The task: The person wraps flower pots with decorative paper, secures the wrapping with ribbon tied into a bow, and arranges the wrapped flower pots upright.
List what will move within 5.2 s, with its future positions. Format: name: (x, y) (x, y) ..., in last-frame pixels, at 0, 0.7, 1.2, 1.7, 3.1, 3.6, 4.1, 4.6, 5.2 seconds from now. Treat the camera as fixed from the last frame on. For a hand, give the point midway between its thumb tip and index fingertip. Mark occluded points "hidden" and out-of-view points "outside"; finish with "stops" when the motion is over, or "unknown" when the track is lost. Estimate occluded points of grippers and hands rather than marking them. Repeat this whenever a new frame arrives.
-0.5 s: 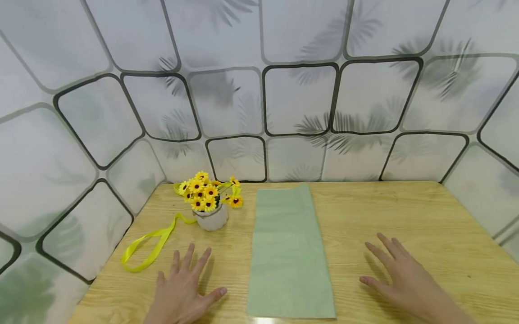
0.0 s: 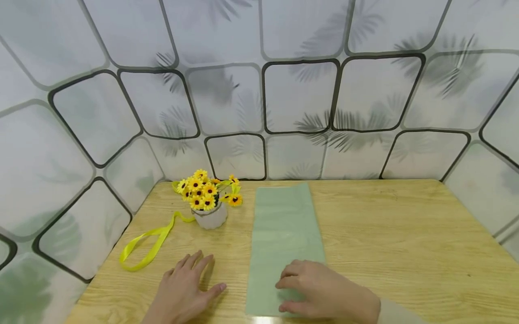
green and tan wrapping paper: (287, 243) (291, 232) (289, 229) (287, 225) (303, 235) (308, 234) (314, 231) stops
left hand: (220, 269) (222, 271) (230, 273) (257, 295) (259, 289) stops
right hand: (280, 300) (270, 292) (270, 279) (274, 261) (353, 230) (364, 228) (376, 230) (388, 237) (394, 253)

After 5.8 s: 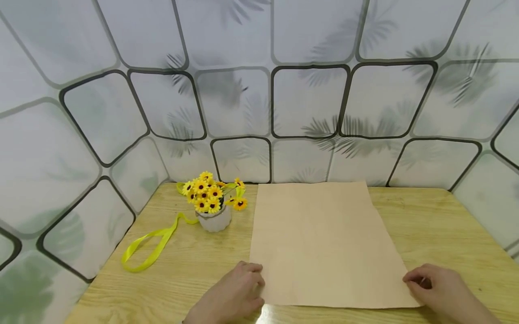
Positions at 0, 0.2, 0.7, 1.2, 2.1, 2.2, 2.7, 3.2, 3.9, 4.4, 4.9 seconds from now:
white pot of yellow flowers: (212, 204) (212, 204) (212, 204) (212, 204) (211, 202) (211, 202) (212, 201) (211, 201) (238, 191) (263, 189) (289, 190)
left hand: (263, 296) (263, 296) (263, 291) (213, 220) (210, 209) (211, 209) (212, 208) (212, 207) (241, 197) (265, 194) (289, 195)

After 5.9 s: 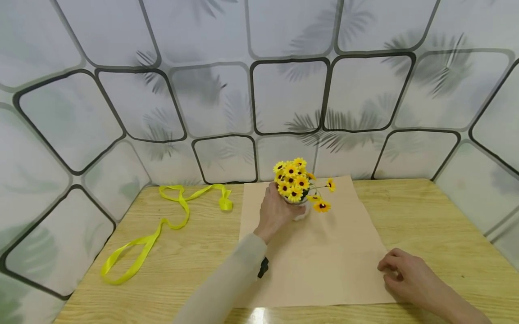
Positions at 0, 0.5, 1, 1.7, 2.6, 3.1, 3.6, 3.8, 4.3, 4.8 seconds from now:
white pot of yellow flowers: (294, 191) (295, 193) (295, 193) (295, 193) (295, 187) (296, 184) stops
left hand: (292, 195) (291, 199) (286, 210) (287, 212) (288, 205) (283, 194) (282, 195) (284, 194) (286, 198) (288, 198)
right hand: (381, 275) (378, 273) (353, 242) (310, 200) (303, 191) (303, 184) stops

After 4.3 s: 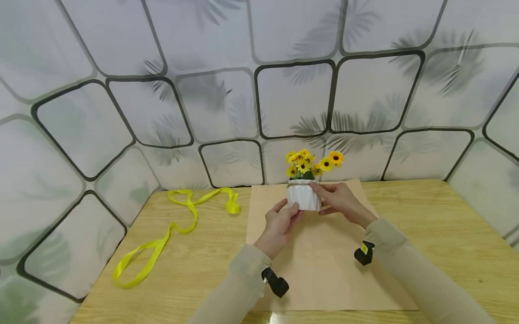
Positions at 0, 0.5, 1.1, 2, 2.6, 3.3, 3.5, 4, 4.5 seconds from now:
white pot of yellow flowers: (305, 183) (305, 186) (304, 190) stops
left hand: (293, 201) (294, 202) (295, 201) (291, 198) (293, 198) (289, 206) (297, 241) (293, 280) (295, 256)
right hand: (311, 187) (312, 189) (314, 191) (315, 189) (314, 191) (308, 197) (309, 198) stops

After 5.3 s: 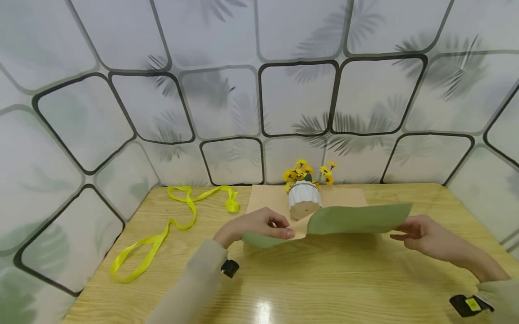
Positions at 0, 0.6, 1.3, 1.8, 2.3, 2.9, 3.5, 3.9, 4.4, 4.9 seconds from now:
green and tan wrapping paper: (320, 221) (320, 205) (313, 192) (315, 189) (313, 189) (309, 188) (312, 195) (312, 195) (311, 195) (308, 210)
white pot of yellow flowers: (304, 192) (304, 192) (304, 192) (304, 192) (304, 192) (304, 192) (304, 192) (304, 192) (306, 166) (303, 176)
left hand: (290, 237) (249, 193) (246, 204) (247, 202) (247, 202) (248, 200) (247, 201) (248, 203) (249, 206) (242, 230)
right hand: (386, 231) (378, 213) (378, 185) (345, 174) (324, 154) (303, 192) (300, 198) (301, 197) (302, 199) (301, 214)

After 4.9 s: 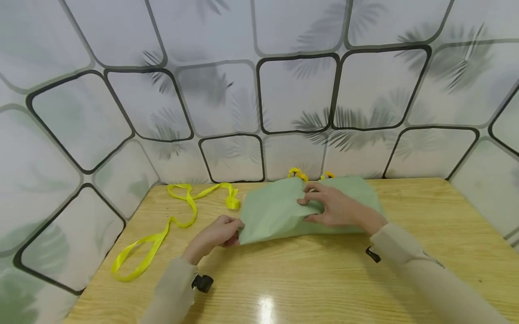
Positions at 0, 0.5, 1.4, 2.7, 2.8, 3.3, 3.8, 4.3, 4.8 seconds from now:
green and tan wrapping paper: (308, 208) (307, 224) (308, 226) (308, 226) (308, 227) (307, 226) (305, 227) (304, 223) (307, 226)
white pot of yellow flowers: (300, 176) (297, 189) (296, 188) (296, 189) (294, 190) (295, 190) (295, 191) (285, 191) (292, 189)
left hand: (241, 229) (234, 241) (239, 219) (230, 246) (244, 259) (271, 242) (276, 232) (271, 237) (266, 235)
right hand: (302, 213) (297, 232) (291, 228) (280, 235) stops

